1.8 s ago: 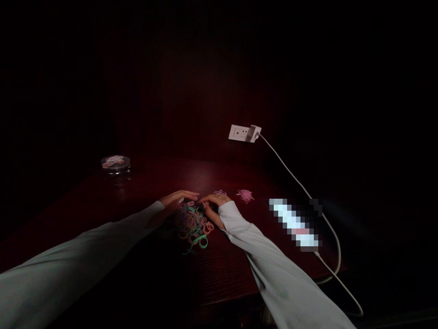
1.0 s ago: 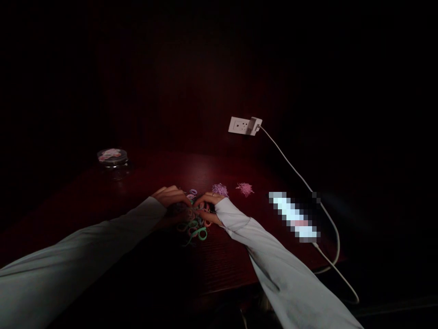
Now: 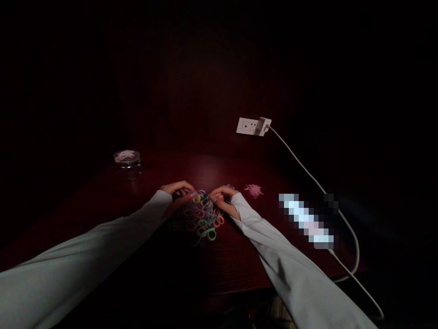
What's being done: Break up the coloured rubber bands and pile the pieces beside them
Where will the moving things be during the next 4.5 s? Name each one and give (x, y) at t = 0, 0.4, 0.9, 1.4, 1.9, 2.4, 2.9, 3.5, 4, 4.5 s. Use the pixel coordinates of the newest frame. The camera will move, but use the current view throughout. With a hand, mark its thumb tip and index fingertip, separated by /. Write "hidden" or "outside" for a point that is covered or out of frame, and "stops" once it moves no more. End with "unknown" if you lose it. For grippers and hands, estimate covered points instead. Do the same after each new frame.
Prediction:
purple rubber band: hidden hidden hidden (200, 204) (200, 203) (199, 201) (202, 201) (224, 187) hidden hidden
left hand: (194, 193)/(194, 195) (195, 195)/(194, 199) (195, 196)/(194, 200) (197, 202)/(196, 202) stops
right hand: (206, 198)/(208, 198) (207, 197)/(207, 200) (205, 199)/(204, 201) (203, 207)/(201, 208) (200, 206)/(200, 206) (200, 204)/(199, 203) (203, 203)/(203, 204) (226, 187)/(226, 192) (236, 188)/(238, 192) (218, 196)/(218, 197)

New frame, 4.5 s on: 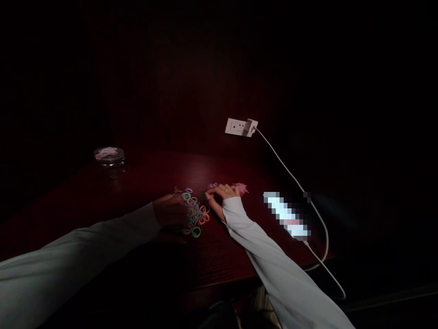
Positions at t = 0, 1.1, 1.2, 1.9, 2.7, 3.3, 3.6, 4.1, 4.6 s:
right hand: (205, 195)/(204, 195) (204, 180)/(198, 184) (198, 191)/(193, 193) (185, 211)/(182, 203) (179, 211)/(174, 202) (183, 202)/(179, 201) (180, 204)/(178, 202) (186, 197)/(184, 198) (186, 197)/(182, 199)

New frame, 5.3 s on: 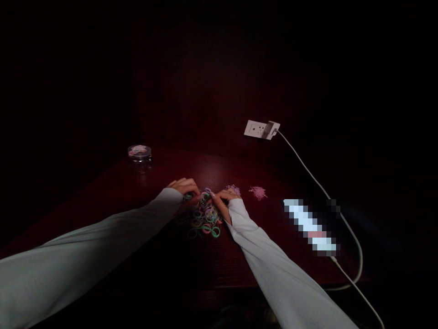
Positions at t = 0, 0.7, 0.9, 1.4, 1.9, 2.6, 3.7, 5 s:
purple rubber band: (208, 193) (207, 194) (208, 192) (210, 192) (207, 190) (206, 188) (232, 183) hidden
right hand: (209, 193)/(208, 204) (209, 192)/(209, 201) (210, 190)/(212, 203) (214, 188)/(213, 198) (211, 192)/(206, 189) (210, 192)/(207, 188) (234, 180)/(231, 179) (208, 200)/(206, 196)

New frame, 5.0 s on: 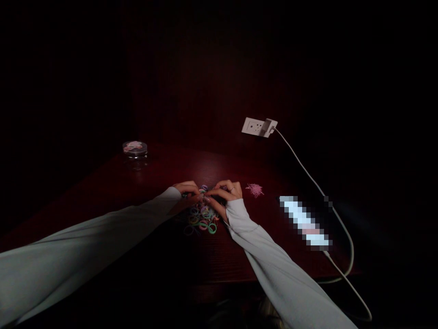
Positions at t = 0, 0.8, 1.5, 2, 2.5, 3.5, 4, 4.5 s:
pile of multicoloured rubber bands: (201, 213) (201, 213) (192, 211) (185, 210) (183, 209) (192, 208) (192, 211) (193, 212)
left hand: (202, 195)/(202, 201) (198, 192)/(199, 194) (181, 219)/(196, 191) (183, 214)/(194, 190) (185, 183)/(185, 180) (192, 185)/(200, 180) (190, 216)/(201, 191) (193, 209)/(197, 198)
right hand: (205, 197)/(204, 193) (239, 177)/(240, 183) (198, 223)/(193, 206) (200, 210)/(198, 202) (194, 216)/(201, 188) (204, 180)/(195, 176) (214, 186)/(199, 186) (216, 192)/(210, 191)

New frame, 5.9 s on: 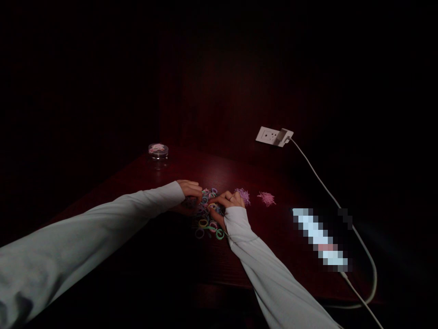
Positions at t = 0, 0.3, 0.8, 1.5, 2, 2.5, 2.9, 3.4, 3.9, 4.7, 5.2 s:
purple rubber band: hidden hidden (209, 200) (212, 195) (228, 195) (245, 194) (243, 189) hidden hidden hidden hidden
left hand: (202, 216)/(194, 207) (204, 209)/(195, 208) (207, 197)/(202, 200) (208, 195)/(206, 199) (207, 195)/(205, 199) (208, 196)/(205, 200) (209, 196)/(206, 199) (210, 196)/(208, 200) (212, 198)/(208, 204) (209, 194)/(204, 203) (213, 199)/(211, 207)
right hand: (207, 205)/(206, 202) (208, 204)/(207, 202) (211, 201)/(209, 203) (215, 196)/(213, 198) (232, 190)/(230, 193) (246, 192)/(245, 192) (245, 189)/(242, 187) (216, 197)/(214, 194) (226, 188)/(223, 194) (245, 187)/(243, 189) (218, 197)/(219, 200)

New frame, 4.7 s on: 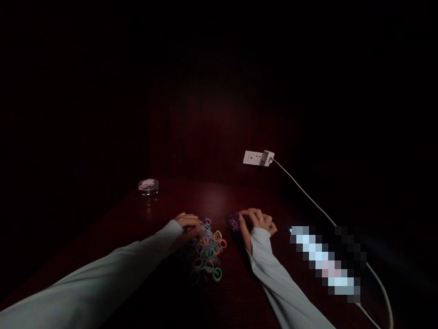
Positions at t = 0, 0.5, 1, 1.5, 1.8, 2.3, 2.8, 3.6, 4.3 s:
pile of multicoloured rubber bands: (205, 250) (205, 250) (205, 250) (205, 250) (205, 250) (205, 250) (205, 250) (205, 250) (190, 248)
purple rubber band: (209, 232) (207, 236) (211, 226) (215, 224) (207, 234) (238, 217) hidden hidden hidden
left hand: (202, 228)/(198, 239) (206, 235)/(205, 242) (204, 229)/(201, 241) (205, 236)/(200, 237) (212, 251)/(209, 244) (208, 239)/(197, 248) (203, 235)/(200, 233) (192, 211)/(200, 219) (191, 206)/(198, 218)
right hand: (237, 215)/(235, 216) (211, 231)/(212, 234) (219, 223)/(219, 230) (222, 218)/(218, 227) (211, 225)/(207, 233) (239, 212)/(238, 218) (243, 215)/(244, 221) (221, 231)/(215, 226) (191, 252)/(191, 240)

